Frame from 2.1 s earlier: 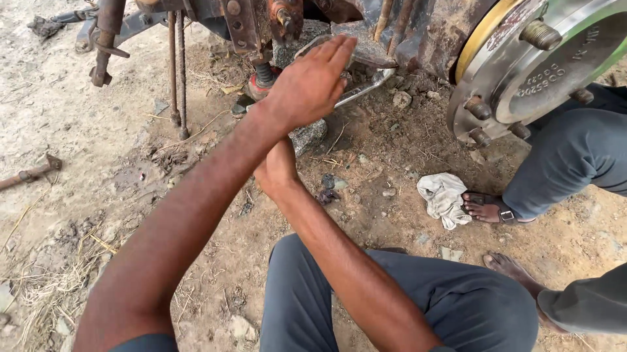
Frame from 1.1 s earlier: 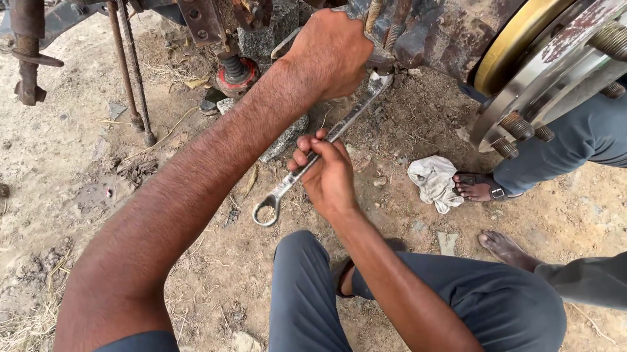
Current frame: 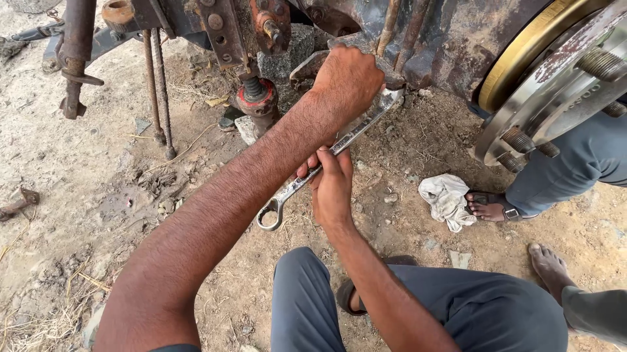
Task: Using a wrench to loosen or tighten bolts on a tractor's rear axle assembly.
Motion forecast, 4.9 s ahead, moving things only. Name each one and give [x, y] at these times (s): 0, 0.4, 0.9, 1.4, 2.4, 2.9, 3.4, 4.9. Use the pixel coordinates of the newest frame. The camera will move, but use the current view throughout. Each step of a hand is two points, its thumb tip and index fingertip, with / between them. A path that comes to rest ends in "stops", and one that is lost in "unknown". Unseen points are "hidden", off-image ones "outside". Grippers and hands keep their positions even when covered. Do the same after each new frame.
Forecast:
silver ring wrench: [331, 153] [257, 129] [383, 83] [363, 177] [339, 133] [334, 125] [333, 133] [325, 161]
left hand: [368, 96]/[348, 91] [362, 85]/[353, 82] [390, 73]/[352, 80] [372, 90]/[351, 72] [367, 93]/[348, 86] [385, 79]/[350, 73] [378, 76]/[346, 62] [360, 103]/[364, 104]
right hand: [319, 145]/[316, 141] [292, 118]/[281, 114] [263, 115]/[260, 138] [351, 183]/[337, 192] [302, 139]/[305, 127] [269, 163]/[265, 162] [278, 169]/[278, 180] [312, 171]/[302, 176]

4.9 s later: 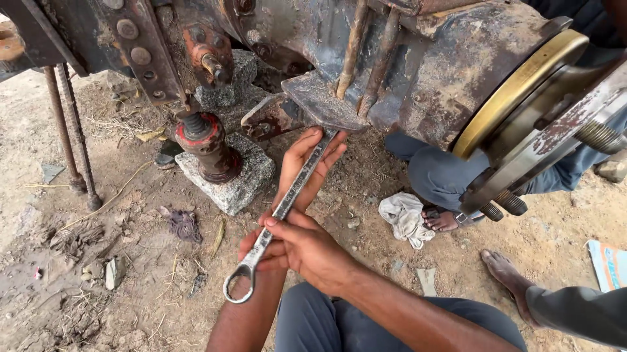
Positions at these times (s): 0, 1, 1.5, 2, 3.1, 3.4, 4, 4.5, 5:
silver ring wrench: [288, 199] [307, 198] [391, 149] [345, 205] [347, 192] [325, 203] [372, 193] [335, 203] [389, 167]
left hand: [316, 132]/[320, 132] [315, 123]/[320, 125] [304, 114]/[318, 108] [305, 110]/[323, 117] [302, 97]/[329, 110] [303, 103]/[330, 109] [302, 106]/[317, 114] [300, 105]/[325, 114] [298, 112]/[317, 116]
right hand: [277, 216]/[266, 221] [302, 215]/[294, 218] [399, 163]/[399, 172] [346, 204]/[341, 211] [349, 195]/[348, 200] [334, 186]/[322, 195] [370, 189]/[368, 198] [335, 188]/[328, 196] [383, 177]/[388, 165]

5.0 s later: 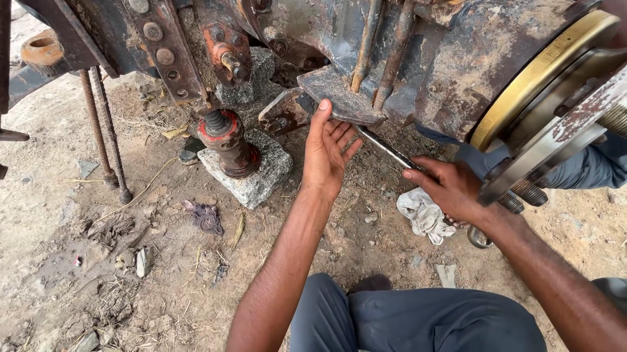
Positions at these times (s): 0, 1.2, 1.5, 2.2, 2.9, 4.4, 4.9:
silver ring wrench: [411, 166] [409, 187] [432, 157] [427, 146] [309, 207] stops
left hand: [322, 111]/[339, 115] [326, 113]/[347, 119] [321, 109]/[336, 113] [345, 130]/[340, 117] [332, 131]/[339, 124] [333, 144]/[347, 131] [325, 136]/[337, 126]
right hand: [406, 177]/[411, 164] [405, 208]/[408, 198] [461, 188]/[459, 174] [467, 166]/[453, 147] [308, 211]/[295, 215] [314, 200]/[305, 198] [310, 184]/[303, 188]

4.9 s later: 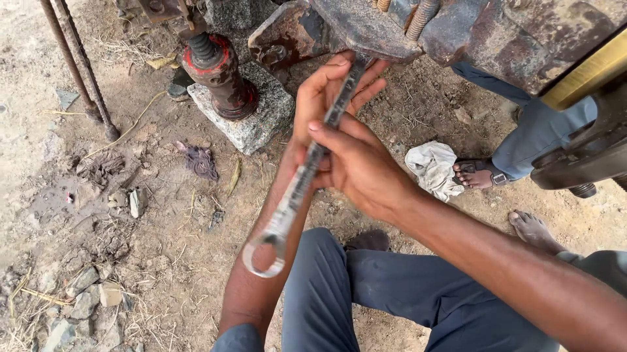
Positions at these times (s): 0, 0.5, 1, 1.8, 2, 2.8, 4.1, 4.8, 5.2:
silver ring wrench: [313, 158] [360, 146] [402, 135] [439, 73] [429, 97] [417, 128] [286, 146] [361, 157] [250, 112]
left hand: [340, 66]/[356, 55] [363, 77]/[358, 46] [357, 69]/[361, 61] [356, 77]/[350, 52] [355, 80]/[356, 62] [349, 68]/[354, 57] [301, 72]/[332, 51] [338, 79]/[339, 60] [294, 68]/[329, 45]
right hand: [321, 125]/[310, 130] [458, 61]/[459, 57] [402, 149]/[404, 153] [461, 85]/[458, 77] [451, 108]/[450, 99] [402, 133]/[401, 131] [294, 105]/[282, 111] [361, 139]/[345, 148] [264, 87]/[248, 95]

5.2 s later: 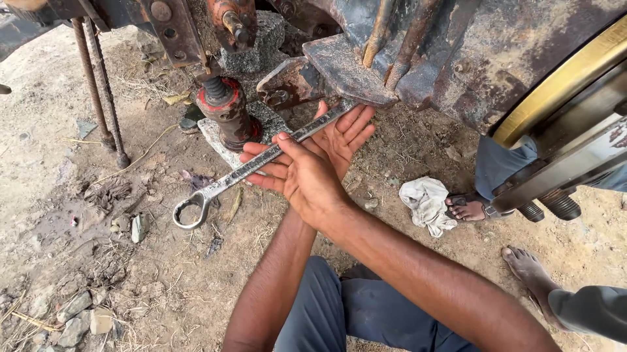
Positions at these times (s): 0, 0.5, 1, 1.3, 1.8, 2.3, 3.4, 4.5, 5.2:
silver ring wrench: [269, 154] [427, 164] [413, 175] [393, 185] [321, 185] [425, 115] [413, 160] [421, 167] [431, 117]
left hand: [309, 117]/[340, 99] [355, 121]/[356, 104] [366, 123]/[362, 106] [356, 120]/[359, 108] [343, 109]/[352, 105] [356, 122]/[348, 97] [345, 121]/[346, 99] [349, 122]/[355, 104] [359, 117]/[362, 103]
right hand: [284, 135]/[270, 142] [427, 165]/[404, 172] [416, 172]/[395, 185] [393, 181]/[376, 191] [331, 166]/[316, 176] [441, 134]/[434, 112] [408, 168]/[406, 175] [405, 171]/[404, 168] [451, 131]/[442, 112]

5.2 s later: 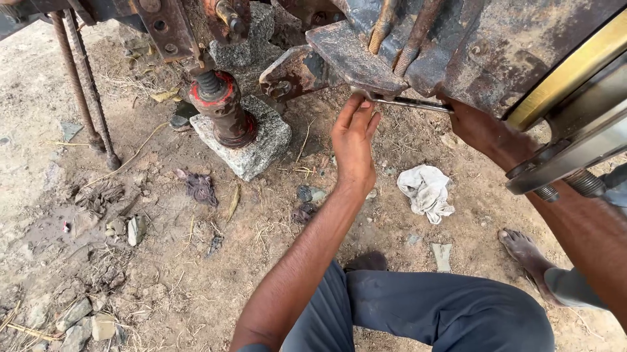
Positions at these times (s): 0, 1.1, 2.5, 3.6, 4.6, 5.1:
silver ring wrench: [436, 107] [426, 171] [410, 175] [305, 177] [394, 172] [383, 187]
left hand: [367, 108]/[368, 94] [360, 104]/[364, 93] [352, 102]/[358, 94] [338, 97]/[344, 95] [356, 108]/[360, 98] [352, 105]/[355, 106]
right hand: [453, 120]/[443, 102] [411, 176]/[402, 172] [387, 173]/[384, 172] [319, 163]/[309, 163] [393, 172]/[390, 181] [364, 179]/[359, 173]

